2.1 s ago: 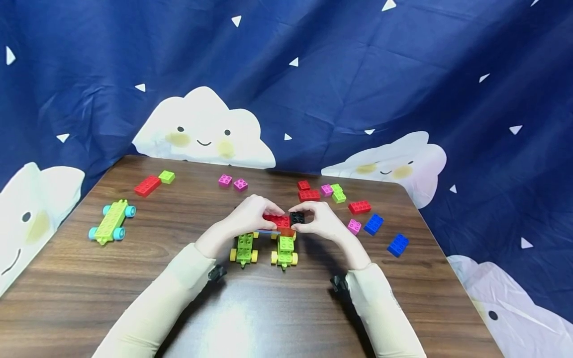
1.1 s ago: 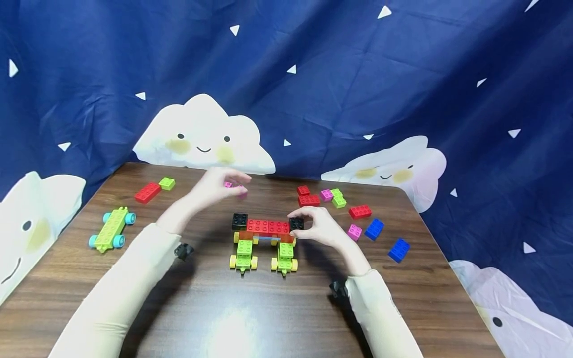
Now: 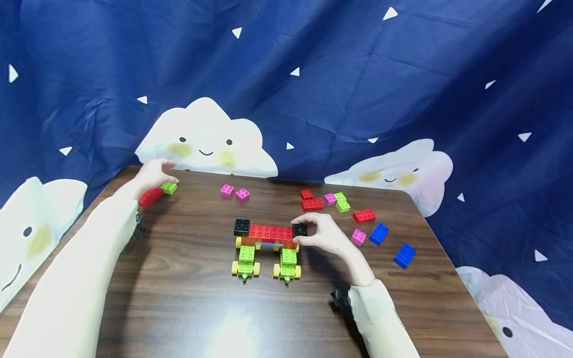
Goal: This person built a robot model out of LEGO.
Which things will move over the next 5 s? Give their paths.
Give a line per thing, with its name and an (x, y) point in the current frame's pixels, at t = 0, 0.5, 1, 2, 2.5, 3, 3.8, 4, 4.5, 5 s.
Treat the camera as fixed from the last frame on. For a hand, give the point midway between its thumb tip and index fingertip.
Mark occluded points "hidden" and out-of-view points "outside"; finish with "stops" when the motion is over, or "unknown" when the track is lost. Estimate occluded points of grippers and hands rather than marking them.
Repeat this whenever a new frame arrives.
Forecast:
lime green square brick: (169, 188) (171, 187) (171, 187) (182, 182) (206, 184) (239, 192) (267, 218) stops
left hand: (184, 173) (178, 183) (177, 186) (191, 184) (215, 185) (249, 193) (276, 216) (277, 218) (271, 219) (268, 224)
right hand: (299, 230) (300, 232) (300, 231) (300, 231) (300, 231) (300, 228) (282, 218) (279, 220) stops

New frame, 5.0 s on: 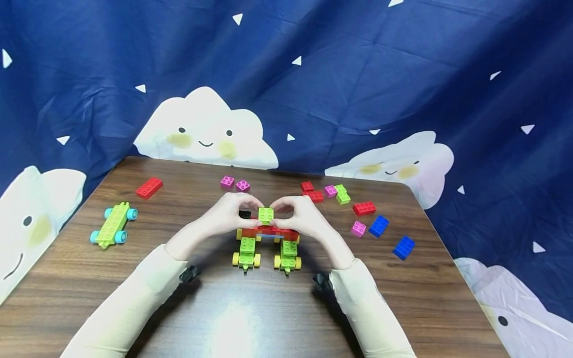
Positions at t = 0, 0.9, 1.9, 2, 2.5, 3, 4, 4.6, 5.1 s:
right hand: (277, 216) (277, 219) (278, 220) (277, 220) (281, 213) (311, 191) (351, 190) (351, 197) (351, 198)

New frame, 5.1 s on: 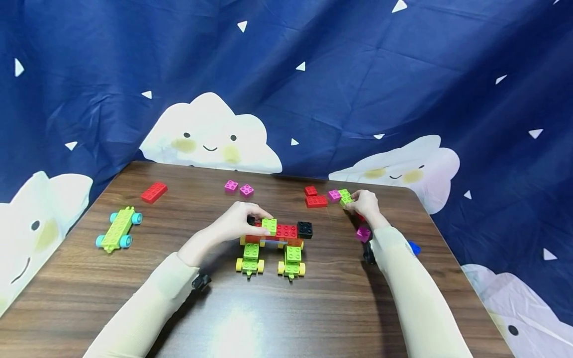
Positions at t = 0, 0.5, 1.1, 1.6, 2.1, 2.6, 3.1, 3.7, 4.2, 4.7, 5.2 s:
lime green square brick: (346, 201) (348, 199) (329, 183) (296, 203) (286, 221) (284, 226) stops
right hand: (355, 202) (357, 198) (338, 184) (306, 202) (294, 220) (293, 224) (290, 225) stops

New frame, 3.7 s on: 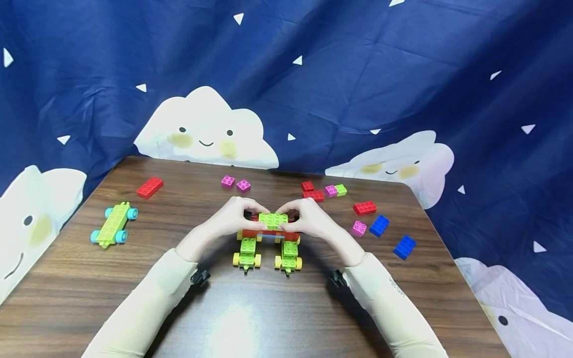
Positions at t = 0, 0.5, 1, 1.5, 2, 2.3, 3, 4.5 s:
right hand: (285, 221) (285, 221) (284, 221) (284, 222) (285, 222) (287, 218) (357, 197) (390, 222)

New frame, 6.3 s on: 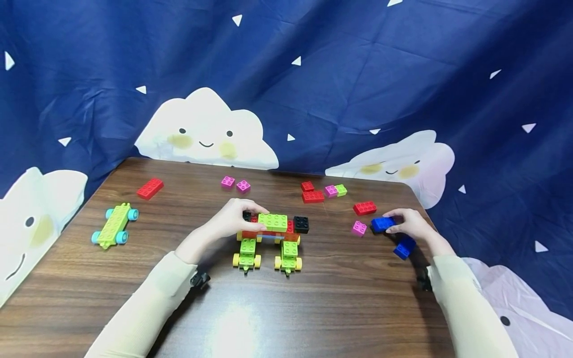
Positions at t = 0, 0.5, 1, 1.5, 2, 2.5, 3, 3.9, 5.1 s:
blue rectangular brick: (383, 225) (374, 203) (335, 191) (300, 201) (281, 212) (275, 215) stops
left hand: (273, 221) (274, 221) (273, 219) (274, 209) (277, 211) (275, 215) stops
right hand: (390, 223) (381, 205) (343, 194) (308, 202) (289, 213) (281, 216) (286, 216) stops

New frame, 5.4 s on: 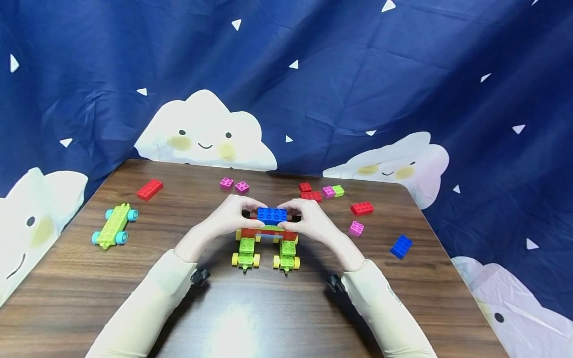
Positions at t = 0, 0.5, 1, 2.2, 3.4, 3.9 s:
right hand: (285, 217) (305, 210) (377, 202) (412, 241) (409, 246) (409, 241)

